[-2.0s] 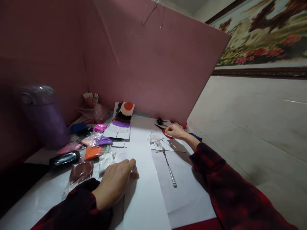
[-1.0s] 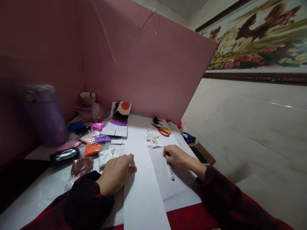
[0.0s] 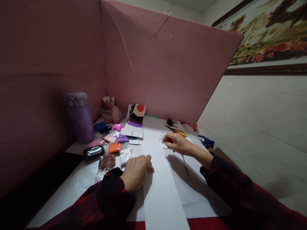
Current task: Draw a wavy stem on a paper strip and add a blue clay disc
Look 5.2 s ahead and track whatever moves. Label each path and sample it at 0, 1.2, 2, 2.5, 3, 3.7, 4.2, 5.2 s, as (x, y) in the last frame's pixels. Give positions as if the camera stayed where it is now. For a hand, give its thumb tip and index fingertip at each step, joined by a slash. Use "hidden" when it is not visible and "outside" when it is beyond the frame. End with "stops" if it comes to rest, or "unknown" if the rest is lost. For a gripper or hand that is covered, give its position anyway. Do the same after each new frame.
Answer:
right hand: (169, 145)/(166, 145) (170, 138)/(170, 143) (170, 168)/(167, 173) (161, 172)/(163, 176) (169, 172)/(168, 181) (172, 173)/(170, 178) (170, 175)/(164, 176) (139, 130)/(139, 132)

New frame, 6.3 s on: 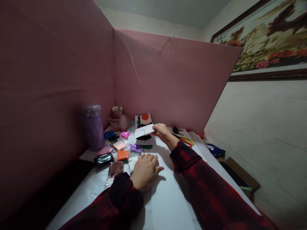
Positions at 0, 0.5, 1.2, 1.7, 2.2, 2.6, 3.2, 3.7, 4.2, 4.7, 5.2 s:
clay tree card with orange top: (145, 129) (169, 147) (167, 169) (183, 172) (187, 174) (187, 177) (185, 178) (184, 178) (186, 175) (188, 170) (187, 166)
left hand: (162, 167)/(158, 162) (150, 145)/(156, 149) (157, 152)/(158, 143) (168, 162)/(171, 154) (177, 178)/(179, 170) (177, 181)/(179, 175) (176, 182)/(178, 178) (174, 183)/(176, 178) (175, 183)/(177, 178) (170, 196)/(179, 178) (169, 193)/(178, 175)
right hand: (150, 123)/(150, 124) (183, 143)/(187, 146) (181, 177)/(167, 170) (196, 147)/(192, 140) (202, 143)/(199, 139) (201, 144)/(197, 142) (193, 150)/(187, 146) (195, 149)/(188, 146) (195, 150)/(190, 143) (200, 147)/(196, 141) (197, 153)/(194, 141)

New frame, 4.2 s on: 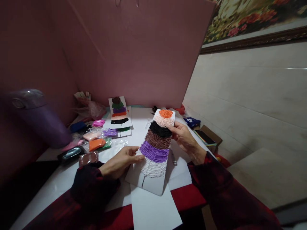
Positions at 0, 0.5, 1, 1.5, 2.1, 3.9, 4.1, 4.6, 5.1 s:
clay tree card with orange top: (155, 150) (158, 146) (157, 143) (159, 139) (159, 140) (155, 140) (154, 140) (146, 127) (112, 116)
left hand: (148, 159)/(152, 154) (143, 173)/(153, 154) (143, 170)/(152, 152) stops
right hand: (167, 125)/(163, 120) (171, 122)/(169, 117) (169, 127)/(167, 117) (169, 127)/(168, 118) (168, 127)/(166, 117) (166, 128)/(164, 118) (165, 128)/(164, 118) (158, 121)/(158, 112) unknown

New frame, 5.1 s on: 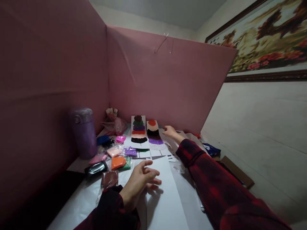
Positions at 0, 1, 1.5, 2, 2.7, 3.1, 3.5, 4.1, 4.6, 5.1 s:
clay tree card with orange top: (155, 137) (155, 137) (155, 137) (155, 137) (155, 137) (155, 137) (155, 141) (156, 139) (240, 58) (154, 121)
clay tree card with brown top: (139, 132) (142, 123) (138, 118) (140, 116) (135, 136) stops
left hand: (159, 170)/(152, 162) (159, 178)/(157, 167) (159, 178)/(157, 167) (157, 179)/(156, 167) (156, 179)/(157, 167) (157, 180)/(159, 171) (157, 181)/(160, 173) (159, 181)/(160, 174) (158, 183)/(161, 177) (159, 184)/(162, 181)

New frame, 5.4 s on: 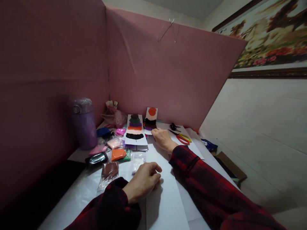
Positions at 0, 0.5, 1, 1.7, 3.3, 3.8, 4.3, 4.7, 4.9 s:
clear plastic wrapper: (180, 160) (180, 160) (180, 160) (178, 159) (187, 159) (188, 158) (175, 161) (171, 172) (172, 171)
left hand: (160, 176)/(163, 174) (160, 175)/(163, 175) (161, 163)/(155, 169) (155, 154)/(153, 159) (139, 169)/(147, 169) (134, 161)/(140, 160) (172, 166)/(164, 158) (170, 169)/(165, 168) (170, 166)/(165, 168)
right hand: (156, 135)/(153, 136) (177, 134)/(175, 136) (199, 152)/(201, 157) (183, 158)/(181, 153) (190, 151)/(188, 149) (192, 152)/(188, 149) (187, 166)/(180, 161) (182, 177)/(175, 174) (183, 176)/(178, 174)

